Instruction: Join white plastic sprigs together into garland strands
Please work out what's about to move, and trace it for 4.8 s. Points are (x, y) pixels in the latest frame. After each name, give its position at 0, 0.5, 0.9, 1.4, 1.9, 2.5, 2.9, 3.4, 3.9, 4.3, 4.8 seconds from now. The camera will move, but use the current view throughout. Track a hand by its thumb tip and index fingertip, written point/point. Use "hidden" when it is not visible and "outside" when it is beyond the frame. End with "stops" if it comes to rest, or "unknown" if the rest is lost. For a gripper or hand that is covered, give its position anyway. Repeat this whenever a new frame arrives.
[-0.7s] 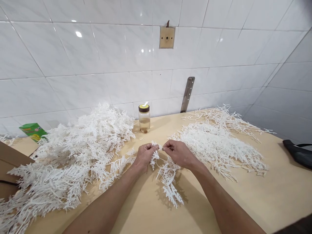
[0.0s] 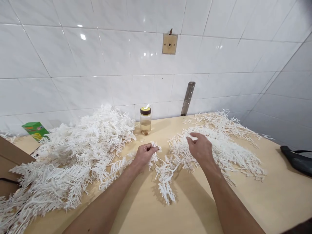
white plastic sprig strand: (165, 173) (166, 175) (165, 177) (167, 176) (169, 179) (169, 179) (175, 186) (173, 185) (170, 182) (170, 182) (168, 180)
left hand: (159, 148)/(155, 153) (163, 151)/(157, 155) (160, 149)/(155, 155) (162, 149)/(159, 154) (164, 153)/(156, 158) (166, 154)/(156, 159) (169, 165)/(165, 169) (167, 157)/(165, 160) (164, 159)/(165, 162) (163, 159)/(163, 165) (163, 156)/(164, 161)
right hand: (188, 138)/(189, 135) (165, 150)/(164, 154) (165, 152)/(163, 154) (190, 139)/(190, 138) (166, 152)/(165, 157) (186, 140)/(186, 139) (164, 155)/(161, 156) (168, 150)/(168, 152) (169, 155)/(169, 159) (173, 148)/(172, 153) (167, 151)/(165, 152)

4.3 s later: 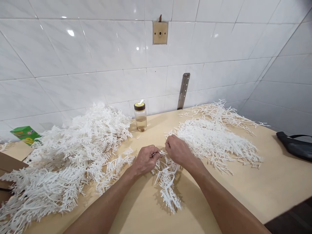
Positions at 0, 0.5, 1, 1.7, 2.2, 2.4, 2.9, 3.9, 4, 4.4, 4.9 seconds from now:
white plastic sprig strand: (166, 177) (165, 175) (165, 175) (162, 174) (164, 173) (164, 176) (161, 172) (160, 170) (160, 171) (158, 170) (150, 172)
left hand: (159, 155)/(159, 161) (159, 152)/(160, 157) (157, 153)/(158, 159) (156, 150)/(156, 157) (158, 149)/(156, 156) (158, 152)/(156, 160) (155, 141)/(157, 145) (158, 145)/(156, 149) (159, 146)/(157, 151) (158, 144)/(157, 148) (161, 147)/(154, 153)
right hand: (169, 143)/(168, 147) (162, 146)/(161, 148) (164, 148)/(163, 152) (160, 147)/(158, 146) (162, 147)/(161, 151) (163, 148)/(161, 152) (171, 134)/(171, 136) (159, 141)/(161, 146) (159, 142)/(161, 146) (159, 142)/(160, 146) (161, 144)/(161, 147)

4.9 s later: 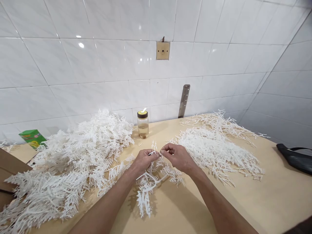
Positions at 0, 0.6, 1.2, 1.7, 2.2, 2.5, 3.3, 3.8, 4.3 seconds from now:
right hand: (163, 151)/(163, 154) (182, 143)/(180, 143) (163, 155)/(163, 159) (164, 153)/(162, 157) (174, 147)/(172, 150) (163, 151)/(163, 156) (164, 154)/(164, 159) (182, 145)/(180, 145) (163, 156)/(164, 161)

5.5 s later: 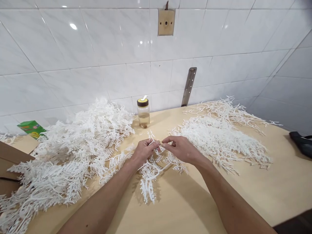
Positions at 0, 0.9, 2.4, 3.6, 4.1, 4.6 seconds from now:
left hand: (160, 140)/(158, 149) (161, 142)/(158, 149) (157, 139)/(155, 147) (157, 138)/(158, 143) (159, 141)/(153, 147) (161, 144)/(154, 150)
right hand: (165, 143)/(164, 145) (163, 143)/(165, 151) (162, 143)/(162, 146) (187, 129)/(187, 127) (163, 143)/(165, 146) (162, 141)/(163, 145)

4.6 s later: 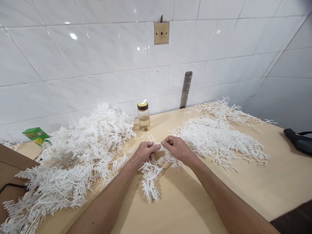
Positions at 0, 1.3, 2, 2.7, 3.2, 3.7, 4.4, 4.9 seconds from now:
right hand: (163, 143)/(164, 146) (161, 145)/(158, 144) (161, 142)/(164, 147) (165, 142)/(164, 146) (168, 140)/(167, 143) (165, 142)/(162, 140) stops

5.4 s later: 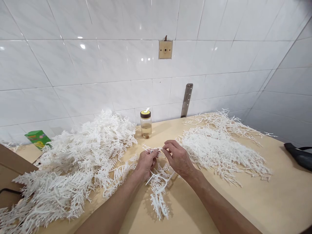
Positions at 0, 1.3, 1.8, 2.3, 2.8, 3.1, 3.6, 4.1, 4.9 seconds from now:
white plastic sprig strand: (159, 181) (159, 181) (161, 182) (161, 180) (160, 182) (161, 182) (160, 180) (160, 180) (155, 175)
left hand: (161, 150)/(155, 156) (162, 150)/(159, 155) (166, 153)/(159, 158) (162, 150)/(157, 156) (163, 150)/(159, 156) (165, 151)/(159, 158) (160, 149)/(156, 156) (162, 149)/(159, 155) (156, 146)/(153, 152)
right hand: (166, 149)/(163, 151) (162, 150)/(164, 154) (166, 149)/(164, 153) (168, 148)/(166, 149) (164, 150)/(163, 153) (165, 150)/(163, 153) (185, 141)/(183, 140) (163, 152)/(163, 155) (171, 147)/(171, 149)

